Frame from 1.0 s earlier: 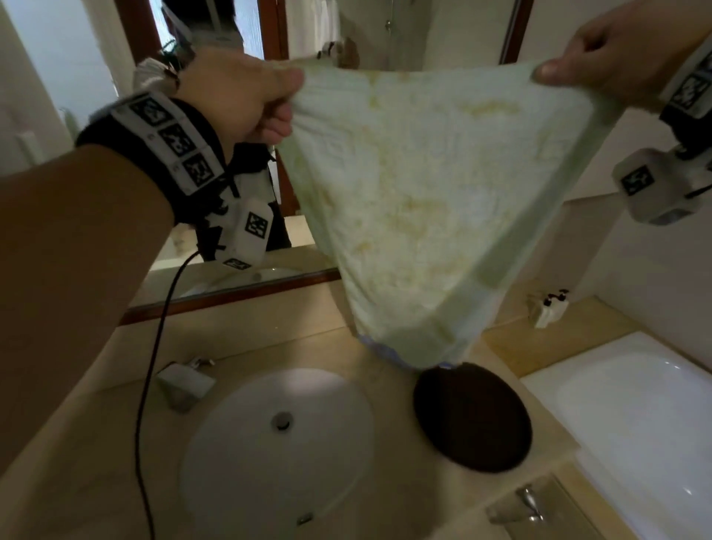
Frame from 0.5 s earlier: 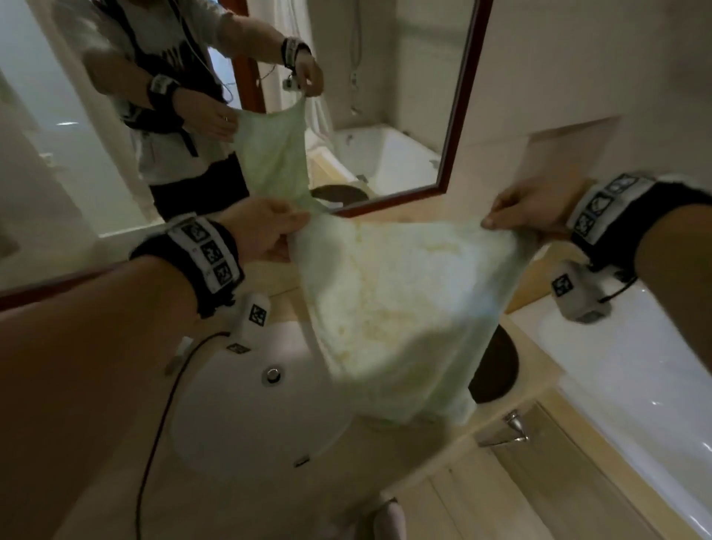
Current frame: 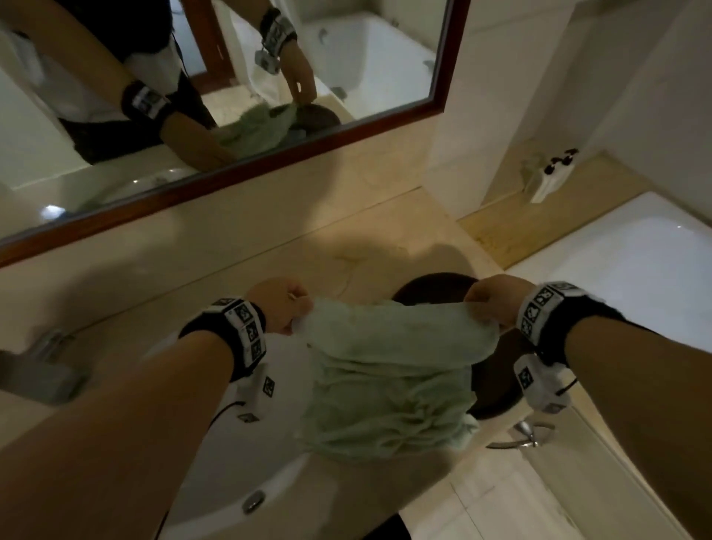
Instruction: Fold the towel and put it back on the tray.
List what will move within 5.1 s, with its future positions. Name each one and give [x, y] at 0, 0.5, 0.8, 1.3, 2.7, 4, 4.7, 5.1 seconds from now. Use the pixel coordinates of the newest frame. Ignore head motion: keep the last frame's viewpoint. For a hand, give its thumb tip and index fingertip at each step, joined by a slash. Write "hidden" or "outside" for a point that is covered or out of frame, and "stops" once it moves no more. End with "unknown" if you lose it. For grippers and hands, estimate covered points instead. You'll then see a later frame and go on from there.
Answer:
pale green towel: [392, 376] [390, 376] [388, 377] [383, 374] [373, 379] [349, 310] [353, 287] [353, 286]
left hand: [312, 303]/[307, 308] [315, 319]/[308, 324] [316, 315]/[311, 320] [302, 304]/[300, 309] [265, 320]/[266, 320] [255, 357]/[262, 353] [267, 257]/[265, 262] [269, 257]/[265, 263]
right hand: [467, 305]/[465, 312] [450, 323]/[443, 327] [449, 313]/[453, 320] [443, 316]/[441, 313] [431, 325]/[434, 328] [458, 329]/[456, 327] [411, 239]/[411, 240] [407, 237]/[405, 239]

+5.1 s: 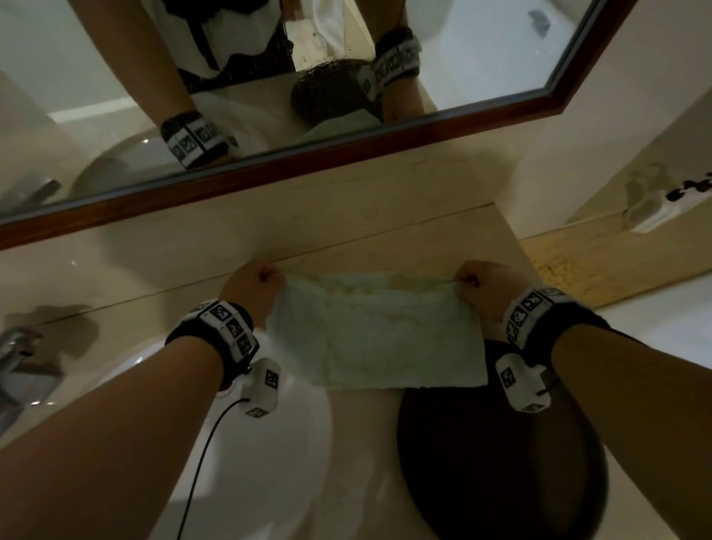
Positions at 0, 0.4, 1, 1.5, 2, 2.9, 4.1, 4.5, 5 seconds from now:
pale green towel: [378, 332] [373, 329] [376, 330] [367, 303] [357, 316] [350, 313] [300, 334] [397, 453] [515, 479]
left hand: [281, 274]/[277, 279] [272, 272]/[270, 282] [287, 288]/[282, 286] [248, 270]/[257, 264] [264, 359]/[263, 355] [275, 337]/[277, 338] [257, 337]/[267, 333] [331, 425]/[347, 422] [480, 535]/[474, 518]
right hand: [461, 282]/[458, 281] [462, 270]/[457, 272] [468, 275]/[466, 272] [488, 255]/[489, 257] [477, 336]/[468, 334] [435, 289]/[449, 292] [339, 331]/[342, 340] [460, 460]/[455, 459] [587, 495]/[590, 474]

